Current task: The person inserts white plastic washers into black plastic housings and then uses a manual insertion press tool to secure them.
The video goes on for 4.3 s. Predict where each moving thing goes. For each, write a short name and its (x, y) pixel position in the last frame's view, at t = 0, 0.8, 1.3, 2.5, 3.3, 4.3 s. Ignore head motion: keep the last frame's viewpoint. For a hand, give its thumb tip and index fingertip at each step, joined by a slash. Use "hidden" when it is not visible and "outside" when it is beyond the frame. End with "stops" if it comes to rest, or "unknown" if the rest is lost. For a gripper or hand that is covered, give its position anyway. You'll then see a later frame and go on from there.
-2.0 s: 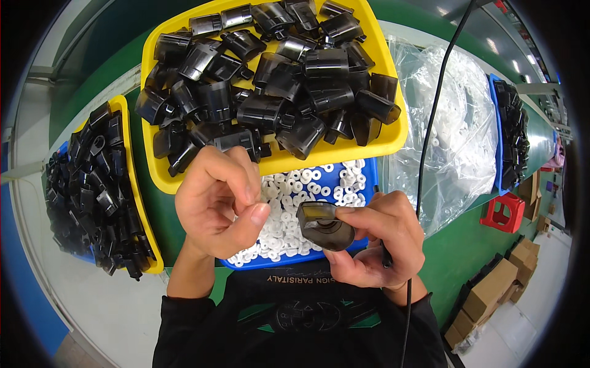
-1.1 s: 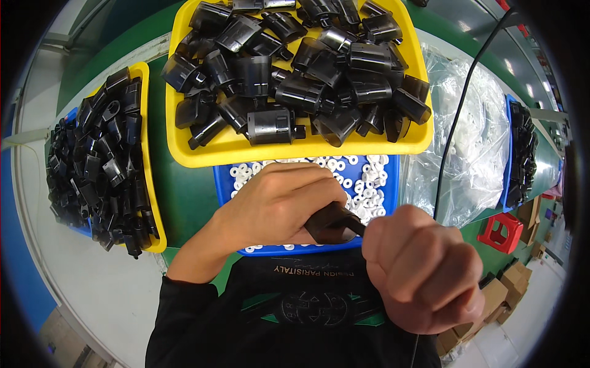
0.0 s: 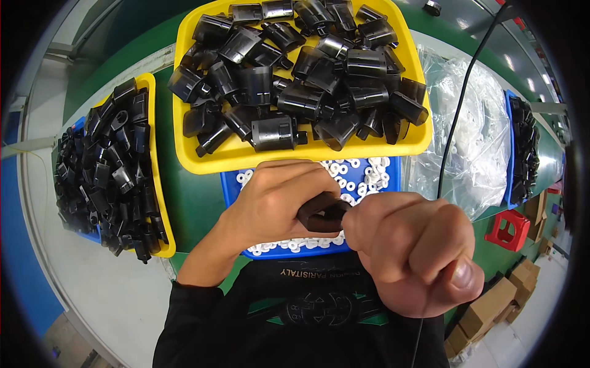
black plastic housing: (322, 213) (309, 217) (293, 191) outside outside outside
black rod press tool: hidden (342, 224) (411, 187) (386, 178) (385, 171) (389, 175)
left hand: (336, 217)/(328, 193) (327, 216)/(317, 197) (313, 226)/(307, 175) outside outside (184, 32)/(187, 3)
right hand: (479, 264)/(421, 273) (489, 328)/(447, 303) (349, 218)/(364, 220) (332, 193)/(335, 182) (336, 191)/(339, 185) (341, 197)/(343, 189)

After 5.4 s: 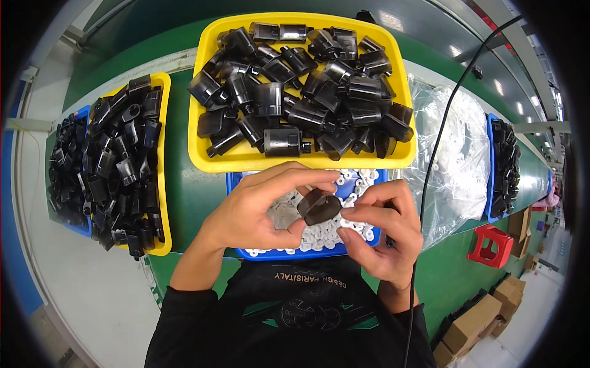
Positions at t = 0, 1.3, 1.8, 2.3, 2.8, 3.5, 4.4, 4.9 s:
black plastic housing: (319, 208) (331, 217) (323, 223) (325, 219) (325, 231) (313, 231) (310, 229) (313, 233)
black rod press tool: (390, 239) (382, 181) (375, 241) (375, 213) (377, 220) (336, 223) (324, 209) (329, 213)
left hand: (299, 220)/(335, 171) (276, 180)/(286, 168) (276, 205)/(275, 186) (281, 201)/(263, 186) (301, 241)/(319, 190) (322, 234)/(313, 214) (321, 233)/(316, 210) (324, 245)/(319, 213)
right hand: (341, 230)/(344, 208) (337, 237)/(350, 205) (328, 239)/(339, 206) (326, 239)/(340, 206) (331, 246)/(340, 213) (467, 244)/(415, 280) (452, 274)/(392, 282) (465, 223)/(391, 257)

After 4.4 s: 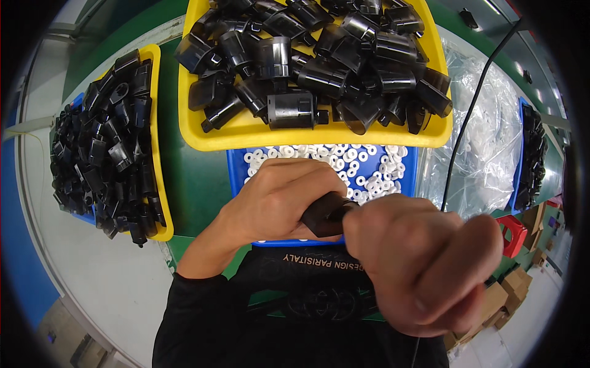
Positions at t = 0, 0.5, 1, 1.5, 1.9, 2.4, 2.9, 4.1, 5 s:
black plastic housing: (326, 215) (328, 221) (316, 212) (316, 223) (315, 212) (310, 230) (306, 234) (308, 224) (284, 246)
black rod press tool: (345, 212) (351, 214) (356, 216) (369, 229) (379, 240) (392, 254) hidden hidden (428, 189)
left hand: (339, 220)/(334, 193) (341, 234)/(338, 197) (329, 216)/(326, 190) (332, 226)/(331, 200) (329, 210)/(329, 187) (322, 209)/(316, 205) (333, 227)/(328, 206) (333, 221)/(324, 199) (347, 304)/(324, 225)
right hand: (493, 334)/(420, 316) (529, 274)/(426, 285) (536, 240)/(455, 289) (513, 254)/(419, 273) (505, 279)/(427, 293) (478, 277)/(445, 301) (521, 280)/(407, 305) (484, 308)/(412, 311) (363, 189)/(377, 192)

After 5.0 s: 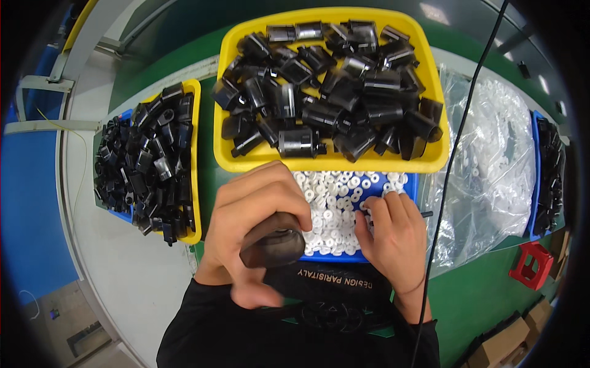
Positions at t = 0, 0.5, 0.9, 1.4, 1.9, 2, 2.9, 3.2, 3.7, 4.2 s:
black plastic housing: (274, 242) (245, 143) outside outside outside stops
black plastic housing: (254, 46) (254, 46) (255, 47) (256, 48) (257, 49) (259, 48) (349, 210) (352, 218) (349, 215) (343, 187)
black rod press tool: (425, 214) (426, 215) (423, 210) (415, 204) (422, 209) (422, 211) (403, 234) (392, 246) (398, 242) (455, 231)
white plastic washer: hidden hidden hidden hidden hidden hidden (362, 223) (358, 219) (353, 213) (339, 187)
left hand: (314, 295)/(303, 229) (266, 144)/(290, 130) outside (322, 7)/(314, 2) (268, 56)/(243, 47) (269, 54)/(247, 38) (352, 224)/(355, 195) (353, 233)/(347, 200) (352, 230)/(364, 194) (360, 205)/(355, 184)
right hand: (364, 214)/(375, 216) (360, 213)/(367, 196) (356, 214)/(365, 197) (360, 218)/(355, 204) (359, 213)/(366, 202) (360, 216)/(367, 204) (353, 234)/(370, 207) (347, 235)/(365, 200) (350, 240)/(366, 201) (471, 245)/(423, 230)

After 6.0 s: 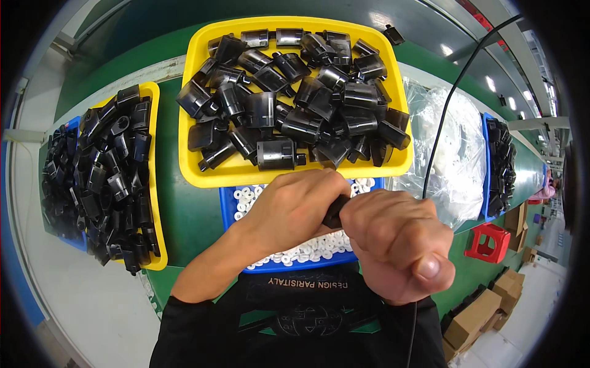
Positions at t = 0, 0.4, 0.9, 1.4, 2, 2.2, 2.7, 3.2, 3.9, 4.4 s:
black plastic housing: (336, 212) (330, 215) (315, 215) (317, 214) outside (325, 2) (327, 27) outside (293, 4) (322, 7)
left hand: (344, 217)/(342, 193) (347, 221)/(341, 199) (325, 218)/(320, 196) (321, 208)/(314, 199) outside (321, 5)/(340, 6) (322, 33)/(342, 28) outside outside (297, 63)/(299, 29)
right hand: (432, 266)/(401, 261) (469, 284)/(424, 276) (463, 239)/(420, 254) (357, 240)/(373, 243) (336, 206)/(335, 191) (334, 208)/(333, 196) (334, 209)/(332, 195) (335, 204)/(334, 194) (334, 205)/(335, 195) (331, 211)/(328, 198)

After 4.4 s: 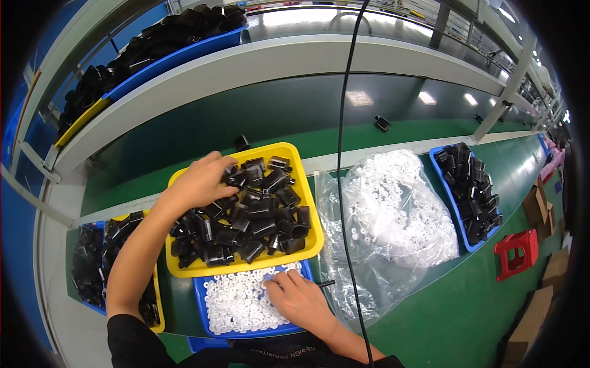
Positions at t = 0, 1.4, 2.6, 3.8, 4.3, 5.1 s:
black plastic housing: (231, 175) (261, 289) (256, 299) (255, 300) (240, 302) (248, 302)
black rod press tool: (325, 283) (282, 296) hidden hidden (220, 282) hidden
left hand: (233, 190)/(232, 164) (266, 297)/(253, 279) (268, 302)/(253, 285) (266, 301)/(252, 287) (263, 297)/(244, 288) (268, 309)/(252, 289)
right hand: (279, 292)/(273, 282) (258, 303)/(257, 276) (273, 308)/(264, 321) (258, 304)/(266, 318) (266, 281)/(236, 267) (241, 292)/(239, 292)

